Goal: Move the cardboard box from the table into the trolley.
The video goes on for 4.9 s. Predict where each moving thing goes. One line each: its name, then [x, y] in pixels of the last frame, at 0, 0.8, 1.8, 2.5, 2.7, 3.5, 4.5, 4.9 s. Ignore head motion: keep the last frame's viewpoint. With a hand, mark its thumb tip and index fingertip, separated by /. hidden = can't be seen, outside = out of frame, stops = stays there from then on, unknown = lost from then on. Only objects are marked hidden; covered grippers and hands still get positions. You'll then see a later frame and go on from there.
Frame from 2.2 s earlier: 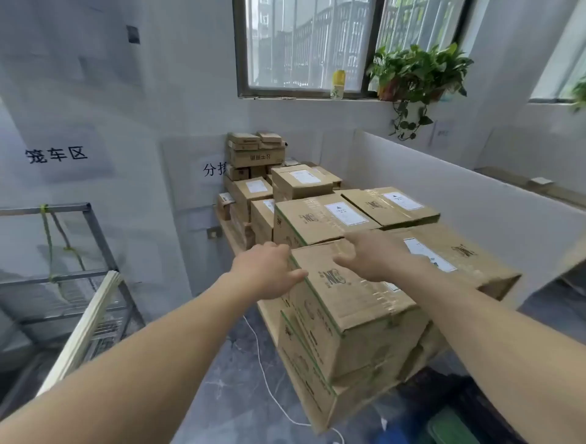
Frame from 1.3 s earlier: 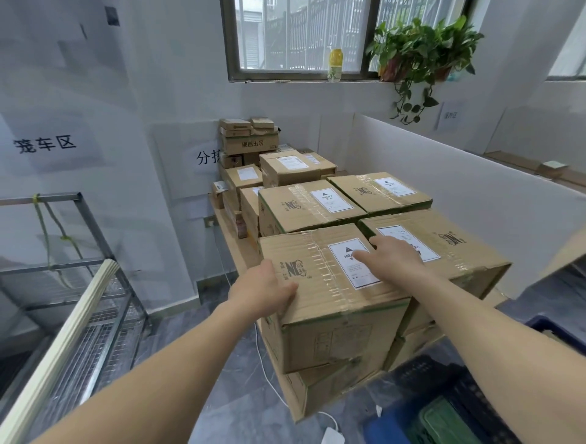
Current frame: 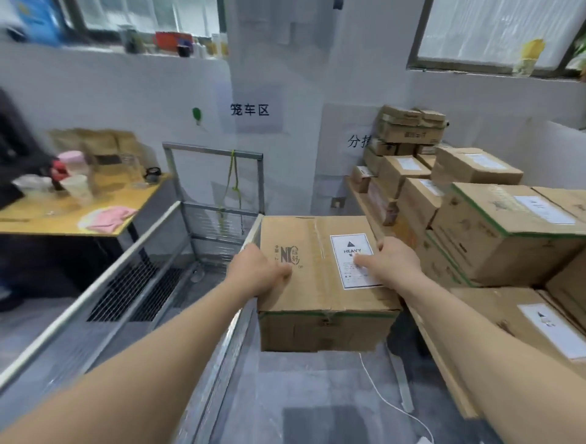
cardboard box with HEAVY label: [322, 275] [151, 305] [86, 375] [96, 411] [92, 419] [81, 424] stops
left hand: [290, 265]/[267, 260] [131, 336]/[102, 337] [71, 421]/[47, 429] [83, 443]/outside outside [90, 377]/[62, 383] [259, 211]/[246, 204] [366, 205]/[353, 192]
right hand: [356, 257]/[373, 259] [186, 295]/[181, 275] [117, 356]/[109, 340] [127, 387]/[116, 381] [125, 390]/[110, 388] [102, 356]/[102, 351] [275, 207]/[286, 208] [381, 202]/[390, 203]

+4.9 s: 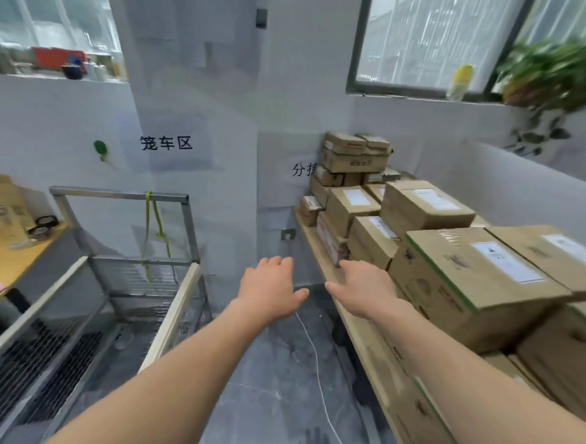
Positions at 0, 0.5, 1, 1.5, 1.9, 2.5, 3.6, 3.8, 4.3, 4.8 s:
cardboard box with HEAVY label: [481, 394] [481, 394] [481, 394] outside outside outside outside [73, 418] [9, 342] outside
left hand: [307, 286]/[289, 263] [412, 318]/[397, 284] [468, 405]/[453, 361] outside/[460, 397] outside/[455, 410] outside/[390, 417] outside [32, 431]/[13, 427] outside outside
right hand: [326, 279]/[338, 274] [428, 310]/[439, 310] outside/[527, 443] outside outside outside [185, 412]/[203, 418] [137, 371]/[157, 378] [42, 300]/[74, 301] outside/[20, 350]

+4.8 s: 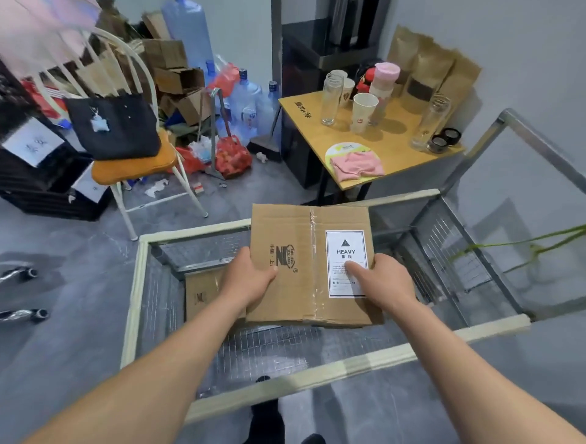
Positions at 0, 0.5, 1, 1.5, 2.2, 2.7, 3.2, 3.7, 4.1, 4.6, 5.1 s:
cardboard box with HEAVY label: [313, 265] [292, 275] [291, 285] [278, 278] stops
left hand: [275, 266]/[262, 255] [260, 296]/[249, 275] [263, 305]/[258, 291] [257, 293]/[247, 283] [270, 282]/[260, 271] [269, 275]/[258, 261] [264, 251]/[253, 232] [273, 231]/[263, 208] [338, 248]/[325, 215] [500, 315]/[478, 281] outside
right hand: [347, 262]/[358, 270] [320, 284]/[327, 276] [312, 293]/[317, 286] [299, 288]/[302, 275] [284, 276]/[291, 262] [281, 268]/[289, 253] [278, 241]/[290, 229] [292, 225]/[307, 212] [360, 246]/[374, 233] [530, 325]/[544, 343] outside

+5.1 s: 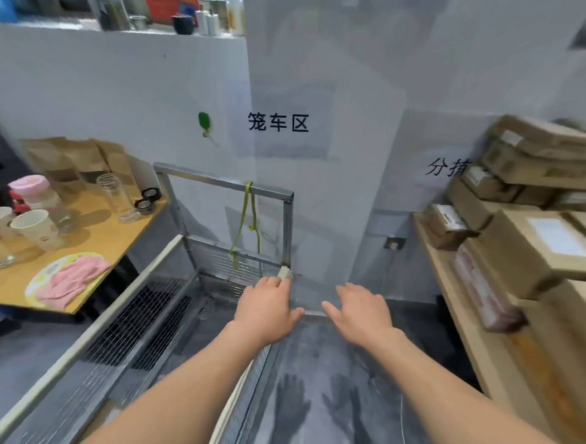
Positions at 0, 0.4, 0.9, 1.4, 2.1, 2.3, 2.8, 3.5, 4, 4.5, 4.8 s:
left hand: [303, 305]/[288, 285] [381, 331]/[369, 299] outside outside unknown
right hand: [325, 299]/[338, 301] [397, 333]/[413, 335] outside outside unknown

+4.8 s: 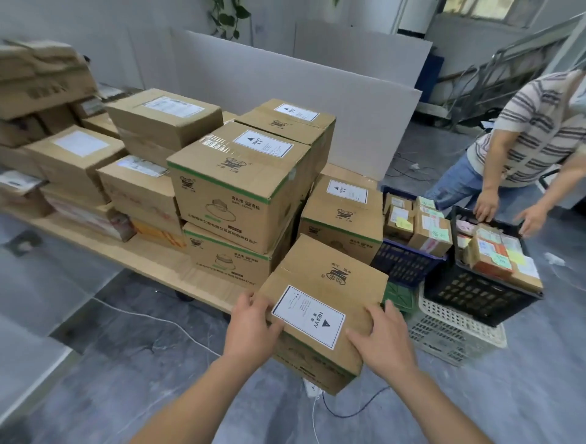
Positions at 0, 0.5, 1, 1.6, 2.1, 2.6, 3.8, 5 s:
cardboard box with HEAVY label: [320, 307] [314, 310] [276, 354] [160, 439] outside outside outside outside
left hand: [280, 317]/[273, 304] [281, 328]/[265, 334] [246, 387]/[220, 393] outside outside unknown
right hand: [347, 327]/[360, 306] [337, 271]/[343, 269] [301, 318]/[319, 325] [187, 393]/[212, 393] outside outside outside outside

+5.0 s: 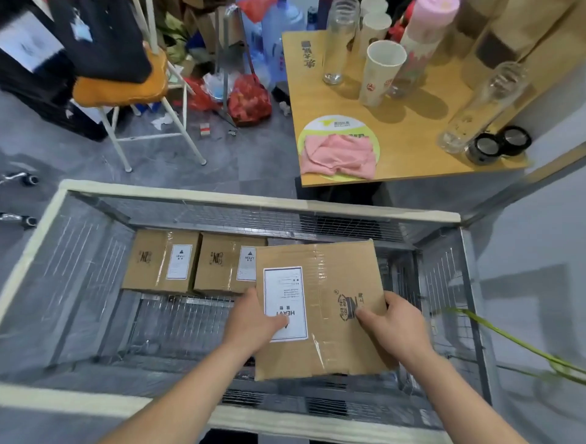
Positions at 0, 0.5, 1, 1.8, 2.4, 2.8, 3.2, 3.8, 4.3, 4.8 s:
cardboard box with HEAVY label: [322, 308] [316, 314] [304, 280] [300, 270] [294, 279] [294, 279] [294, 279] [294, 279] [294, 279] hidden
left hand: [286, 318]/[267, 299] [293, 322]/[283, 302] [282, 285]/[274, 273] [283, 274]/[279, 259] [273, 269]/[273, 245] [308, 291]/[315, 248] outside/[409, 406] unknown
right hand: [356, 306]/[371, 308] [339, 317]/[346, 316] [325, 284]/[330, 283] [318, 283]/[328, 272] [313, 277]/[331, 265] [352, 309]/[385, 297] outside unknown

